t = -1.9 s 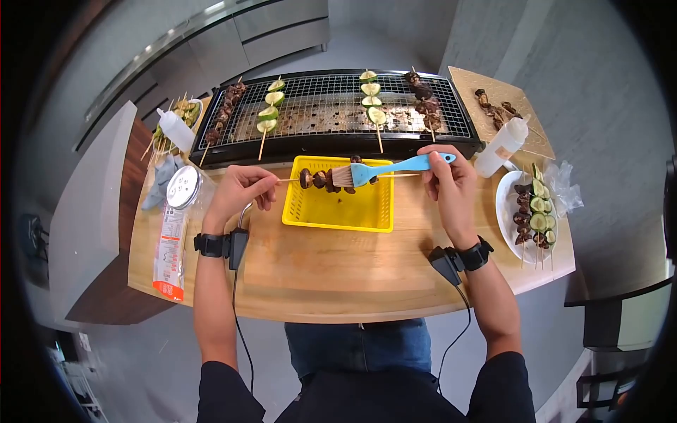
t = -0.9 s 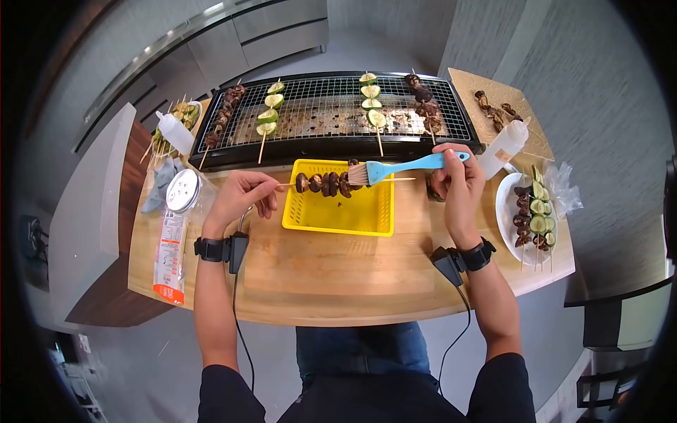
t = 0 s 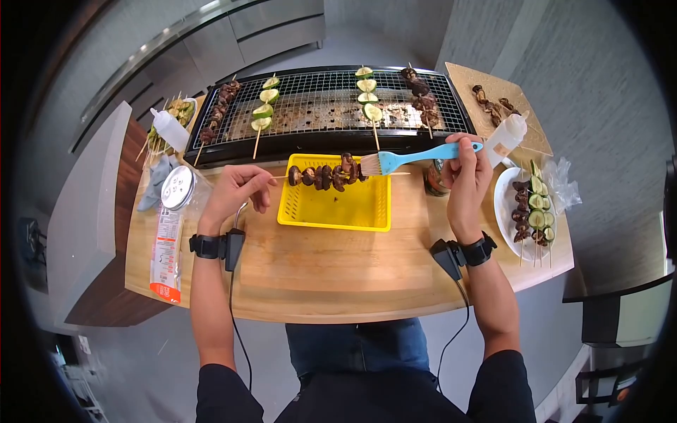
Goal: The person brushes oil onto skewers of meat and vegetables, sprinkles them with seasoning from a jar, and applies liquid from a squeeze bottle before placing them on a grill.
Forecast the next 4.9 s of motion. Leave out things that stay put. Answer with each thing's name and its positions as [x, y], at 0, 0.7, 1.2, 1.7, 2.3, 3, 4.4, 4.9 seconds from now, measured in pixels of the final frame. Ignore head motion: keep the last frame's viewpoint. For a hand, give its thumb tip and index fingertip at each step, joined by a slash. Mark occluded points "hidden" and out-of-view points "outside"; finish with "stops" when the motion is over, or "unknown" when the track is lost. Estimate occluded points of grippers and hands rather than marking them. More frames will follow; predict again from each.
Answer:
blue basting brush: [420, 155] [415, 153] [399, 161] [392, 158] [375, 162] [365, 164] [376, 169] [381, 170]
right hand: [467, 138]/[449, 142] [465, 140]/[446, 141] [441, 149]/[427, 147] [435, 150]/[420, 145] [417, 160]/[405, 150] [409, 165]/[399, 150] [416, 160]/[405, 152] [421, 160]/[410, 153]

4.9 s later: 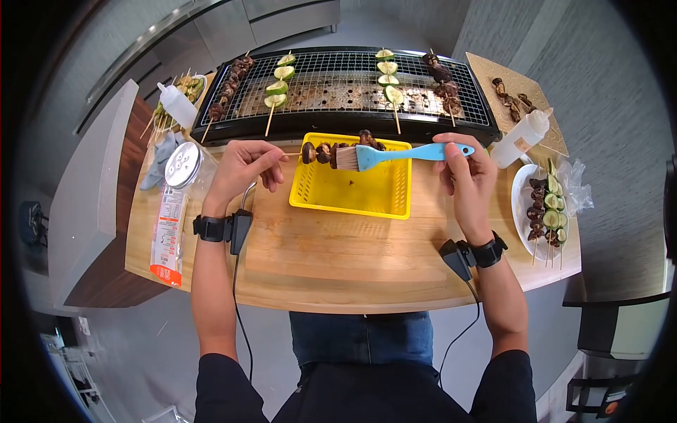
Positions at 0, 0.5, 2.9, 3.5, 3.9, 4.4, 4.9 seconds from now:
blue basting brush: [404, 154] [405, 157] hidden [426, 159] [414, 174] stops
dark mushroom skewer: [343, 153] hidden hidden [345, 158] [347, 158] [345, 160] [314, 100]

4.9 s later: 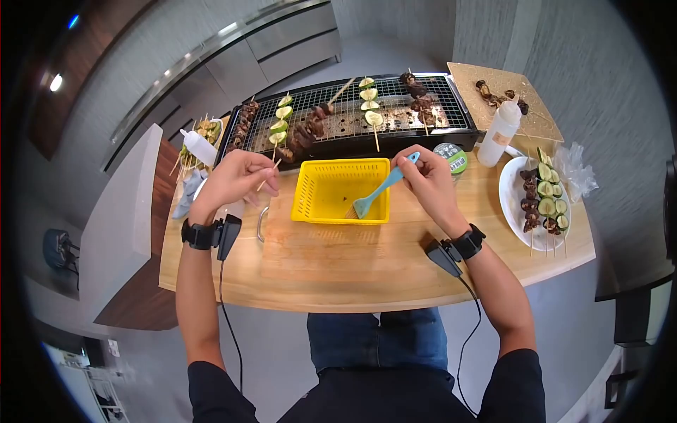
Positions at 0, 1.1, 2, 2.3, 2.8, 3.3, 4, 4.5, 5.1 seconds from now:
dark mushroom skewer: [305, 133] [327, 104] stops
zucchini slice skewer: [370, 104] [370, 104] [370, 104] [370, 104] [370, 104] [363, 98] [354, 157] [350, 161] [346, 161]
left hand: [274, 172]/[277, 175] [328, 135]/[322, 147] [324, 125]/[308, 143] [369, 132]/[354, 147] [379, 139]/[369, 148] [356, 130]/[356, 136] [280, 167]/[287, 178] [278, 174]/[286, 185] [272, 174]/[280, 187]

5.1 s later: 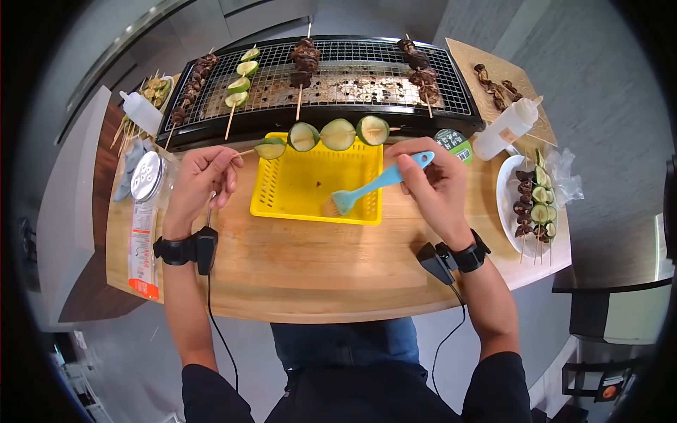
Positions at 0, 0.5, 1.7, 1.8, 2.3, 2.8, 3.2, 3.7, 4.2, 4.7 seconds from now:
blue basting brush: [377, 183] [375, 202] [388, 165] [396, 162] [426, 122] [421, 117] [413, 122] [397, 128] [378, 133] [331, 149]
zucchini slice skewer: [322, 135] [322, 143] [301, 125] [302, 127] [305, 131] [307, 135] [308, 137] [308, 137] [307, 133] [313, 134]
left hand: [227, 151]/[237, 168] [227, 151]/[237, 170] [203, 137]/[215, 165] [203, 137]/[216, 165] unknown
right hand: [398, 158]/[390, 157] [397, 194]/[385, 164] [417, 156]/[411, 151] [433, 148]/[422, 148] [497, 118]/[472, 115] [489, 120]/[465, 113] [473, 119]/[455, 115] [457, 124]/[439, 117] [431, 132]/[417, 122] [398, 152]/[378, 135]

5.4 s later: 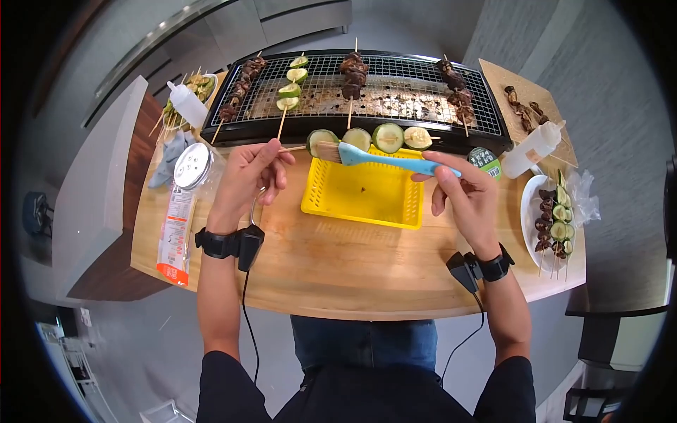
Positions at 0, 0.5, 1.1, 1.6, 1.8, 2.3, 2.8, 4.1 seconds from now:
blue basting brush: [388, 161] [425, 145] [449, 140] [472, 133] [471, 124] [444, 124] [385, 158] [431, 132]
zucchini slice skewer: [372, 139] [367, 136] [361, 132] [356, 127] [356, 124] [364, 140] [370, 146] [364, 140]
right hand: [441, 168]/[427, 154] [476, 145]/[460, 140] [503, 140]/[486, 136] [530, 142]/[508, 135] [529, 141]/[509, 130] [504, 141]/[490, 128] [437, 168]/[426, 150] [486, 142]/[469, 132]

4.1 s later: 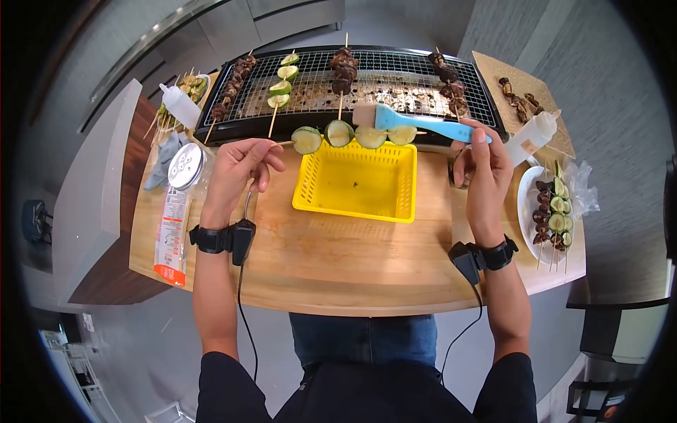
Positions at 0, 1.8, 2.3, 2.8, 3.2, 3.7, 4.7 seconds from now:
blue basting brush: [421, 124] [420, 138] [408, 143] [436, 128] [438, 125] [454, 118] [431, 132]
zucchini slice skewer: [354, 134] [352, 134] [353, 132] [353, 138] [349, 134] [338, 121] [341, 122]
left hand: [264, 142]/[278, 150] [261, 138]/[276, 151] [261, 138]/[276, 149] [261, 139]/[275, 150] [257, 137]/[272, 149] [246, 130]/[262, 144] [248, 129]/[265, 146]
right hand: [478, 132]/[461, 122] [480, 141]/[461, 131] [464, 142]/[447, 134] [498, 133]/[477, 128] [496, 131]/[476, 125] [513, 128]/[493, 121] [491, 134]/[470, 127]

